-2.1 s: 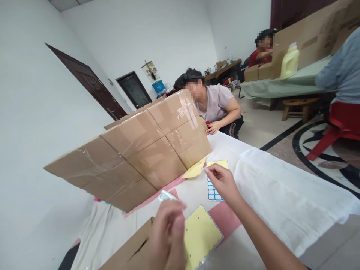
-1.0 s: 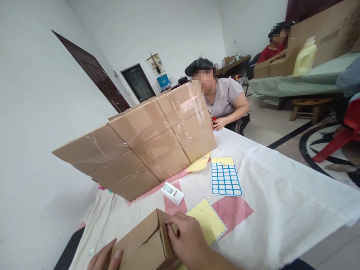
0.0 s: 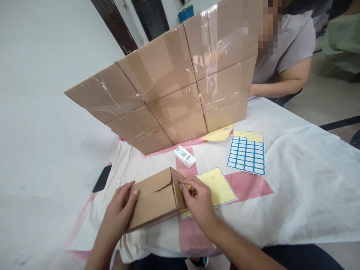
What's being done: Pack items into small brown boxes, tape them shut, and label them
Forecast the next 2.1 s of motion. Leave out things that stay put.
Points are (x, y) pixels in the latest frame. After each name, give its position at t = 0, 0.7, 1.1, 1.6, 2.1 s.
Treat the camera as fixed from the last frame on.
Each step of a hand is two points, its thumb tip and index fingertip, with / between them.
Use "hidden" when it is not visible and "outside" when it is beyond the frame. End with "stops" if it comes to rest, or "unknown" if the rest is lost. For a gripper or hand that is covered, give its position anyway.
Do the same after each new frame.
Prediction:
right hand: (186, 185)/(179, 185) (186, 190)/(178, 189) (187, 186)/(181, 185) (185, 187)/(177, 186) (190, 200)/(179, 197)

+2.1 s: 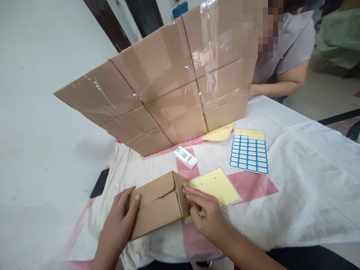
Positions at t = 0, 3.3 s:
small brown cardboard box: (157, 203) (270, 103)
small blue-edged label sticker: (184, 189) (281, 111)
right hand: (194, 204)/(183, 201) (247, 145)/(246, 146)

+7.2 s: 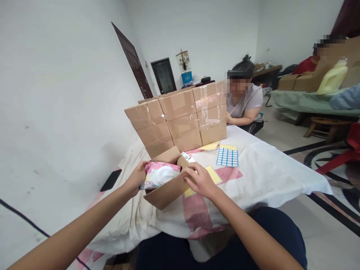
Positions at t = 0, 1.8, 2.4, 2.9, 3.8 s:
small brown cardboard box: (166, 182) (168, 191) (170, 174) (158, 178) (143, 207)
pack of wet wipes: (161, 175) (169, 174) (175, 171) (163, 180) (155, 207)
left hand: (152, 167)/(152, 165) (170, 182)/(177, 170) (168, 170)/(169, 162) (153, 183)/(157, 169) (147, 223)/(159, 196)
right hand: (188, 177)/(182, 171) (191, 177)/(189, 170) (193, 180)/(188, 181) (186, 195)/(180, 201) (177, 218)/(167, 226)

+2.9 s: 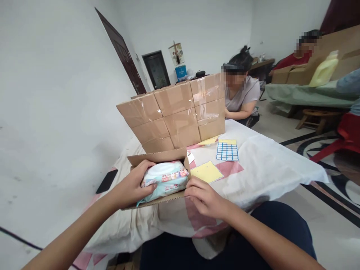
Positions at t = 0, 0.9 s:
small brown cardboard box: (160, 180) (150, 212)
pack of wet wipes: (164, 180) (157, 209)
left hand: (154, 184)/(157, 168) (149, 227)/(161, 197)
right hand: (191, 195)/(184, 201) (182, 220)/(173, 230)

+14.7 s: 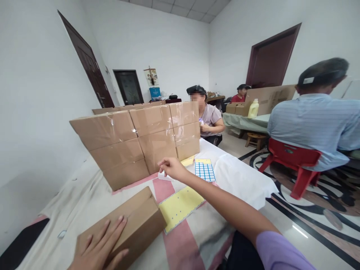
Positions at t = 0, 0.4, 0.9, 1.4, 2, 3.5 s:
small brown cardboard box: hidden (119, 258) outside outside (112, 268) (116, 261)
piece of clear tape: (161, 173) (150, 214) (128, 257) outside (122, 226) (133, 213)
right hand: (162, 167)/(158, 168) (149, 215)/(147, 212) (134, 259)/(125, 211) (137, 228)/(134, 196) (136, 236)/(132, 217) (135, 249)/(132, 214)

